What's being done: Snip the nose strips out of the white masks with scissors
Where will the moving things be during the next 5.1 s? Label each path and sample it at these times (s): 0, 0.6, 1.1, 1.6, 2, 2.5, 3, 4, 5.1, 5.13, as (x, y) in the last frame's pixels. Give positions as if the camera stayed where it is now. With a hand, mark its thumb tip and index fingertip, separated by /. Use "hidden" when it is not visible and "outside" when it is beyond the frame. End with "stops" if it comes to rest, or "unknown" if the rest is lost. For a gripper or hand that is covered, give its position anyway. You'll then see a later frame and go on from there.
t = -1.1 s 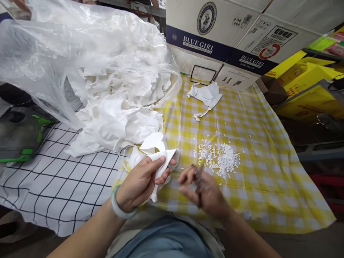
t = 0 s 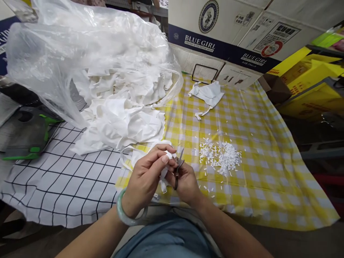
metal scissors with copper-colored handles: (178, 166) (192, 175) (191, 174) (191, 174) (195, 175) (214, 174) (167, 169) (201, 131) (196, 152) (197, 153)
white fabric mask with straps: (160, 159) (150, 162) (149, 162) (149, 161) (147, 163) (150, 165) (159, 163) (206, 94) stops
white fabric mask with straps: hidden hidden hidden hidden hidden hidden hidden (144, 121) (158, 141) (158, 141)
left hand: (166, 155)/(174, 164) (183, 160)/(185, 172) (184, 163)/(190, 170) (184, 164)/(191, 172) (190, 165)/(195, 171) (203, 167)/(205, 179) (160, 168)/(169, 162) (143, 119)/(135, 107) (160, 181)/(155, 182) (163, 176)/(159, 174)
right hand: (164, 169)/(167, 168) (181, 188)/(197, 185) (182, 186)/(198, 185) (181, 187)/(198, 186) (186, 184)/(202, 187) (205, 179)/(217, 189) (171, 171)/(170, 167) (188, 138)/(198, 137) (178, 153)/(188, 150) (179, 153)/(189, 150)

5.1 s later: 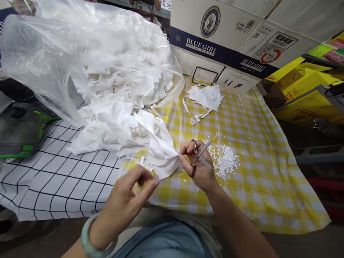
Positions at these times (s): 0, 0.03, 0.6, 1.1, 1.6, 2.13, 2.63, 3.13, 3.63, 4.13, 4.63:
metal scissors with copper-colored handles: (197, 156) (198, 156) (199, 157) (193, 175) (192, 174) (190, 173) (198, 174) (181, 158) (165, 143) (183, 127) (202, 136)
white fabric mask with straps: (159, 143) (159, 144) (161, 135) (170, 135) (173, 135) (172, 135) (175, 136) (180, 142) (162, 149) (164, 139) (162, 143)
left hand: (160, 184)/(155, 184) (163, 179)/(159, 176) (177, 169)/(181, 178) (183, 161)/(191, 172) (181, 165)/(189, 171) (182, 165)/(190, 173) (193, 165)/(197, 175) (210, 183)/(214, 183) (146, 125)/(149, 130) (165, 115)/(159, 124) (167, 148)/(171, 164)
right hand: (179, 156)/(189, 153) (180, 156)/(190, 153) (176, 165)/(187, 159) (185, 188)/(196, 178) (184, 187)/(200, 184) (182, 184)/(200, 184) (191, 178)/(206, 186) unknown

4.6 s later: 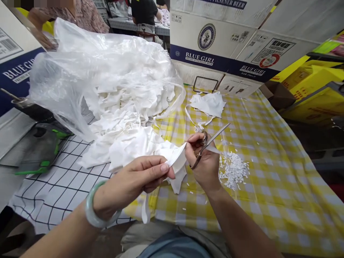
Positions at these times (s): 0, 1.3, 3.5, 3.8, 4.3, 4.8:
metal scissors with copper-colored handles: (204, 146) (194, 182) hidden (191, 144) (228, 133) (184, 158)
white fabric mask with straps: (164, 158) (157, 158) hidden (208, 106) stops
white fabric mask with straps: hidden hidden (155, 155) (151, 146) (179, 171) (165, 174)
left hand: (169, 162)/(174, 178) (184, 172)/(188, 185) (195, 85)/(197, 77) (167, 168)/(167, 161) (157, 174)/(153, 183) (161, 149)/(165, 156)
right hand: (187, 143)/(191, 141) (184, 193)/(199, 191) unknown

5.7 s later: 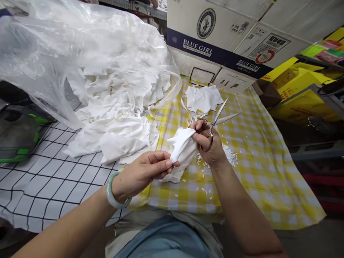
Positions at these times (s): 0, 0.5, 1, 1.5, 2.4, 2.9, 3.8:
metal scissors with copper-colored handles: (212, 125) (194, 160) (195, 172) (194, 172) (215, 174) (218, 172) (198, 145)
white fabric mask with straps: (180, 150) (179, 166) (187, 159) (186, 156) (196, 158) (188, 164) (175, 151)
left hand: (174, 163)/(176, 167) (179, 152)/(184, 161) (185, 163)/(190, 172) (186, 166)/(190, 176) (215, 165)/(218, 175) (173, 164)/(185, 162) (164, 150)/(170, 156)
right hand: (191, 134)/(197, 129) (176, 161)/(181, 160) (182, 184)/(200, 181) (180, 187)/(199, 182) (206, 175)/(220, 186) (202, 178)/(205, 173) (175, 147)/(177, 139)

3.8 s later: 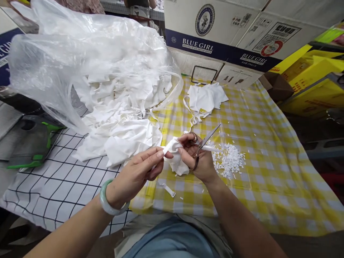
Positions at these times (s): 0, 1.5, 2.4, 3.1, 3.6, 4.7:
metal scissors with copper-colored handles: (200, 146) (188, 172) (194, 173) (223, 169) (228, 72) (162, 121)
white fabric mask with straps: (176, 154) (180, 152) (180, 150) (174, 159) (204, 87) (203, 94)
left hand: (165, 152)/(172, 159) (179, 163)/(183, 175) (186, 165)/(192, 175) (169, 162)/(164, 163) (196, 88)/(203, 76) (163, 156)/(167, 163)
right hand: (177, 149)/(179, 141) (177, 185)/(195, 181) (183, 180)/(201, 185) (204, 174)/(214, 160) (213, 87)/(221, 84) (163, 128)/(164, 125)

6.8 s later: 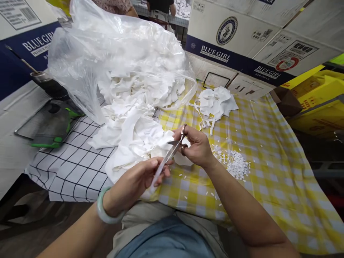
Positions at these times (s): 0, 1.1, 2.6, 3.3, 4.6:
metal scissors with copper-colored handles: (180, 142) (186, 157) (191, 173) (225, 168) (212, 176)
white fabric mask with straps: (142, 149) (152, 150) (162, 155) (174, 160) (173, 159)
left hand: (160, 161)/(171, 164) (180, 154)/(188, 165) (185, 166)/(190, 177) (213, 157)/(213, 170) (212, 165)/(212, 179)
right hand: (177, 146)/(178, 143) (175, 164)/(178, 162) (180, 185)/(197, 185) (215, 166)/(220, 174) (200, 185)/(218, 188)

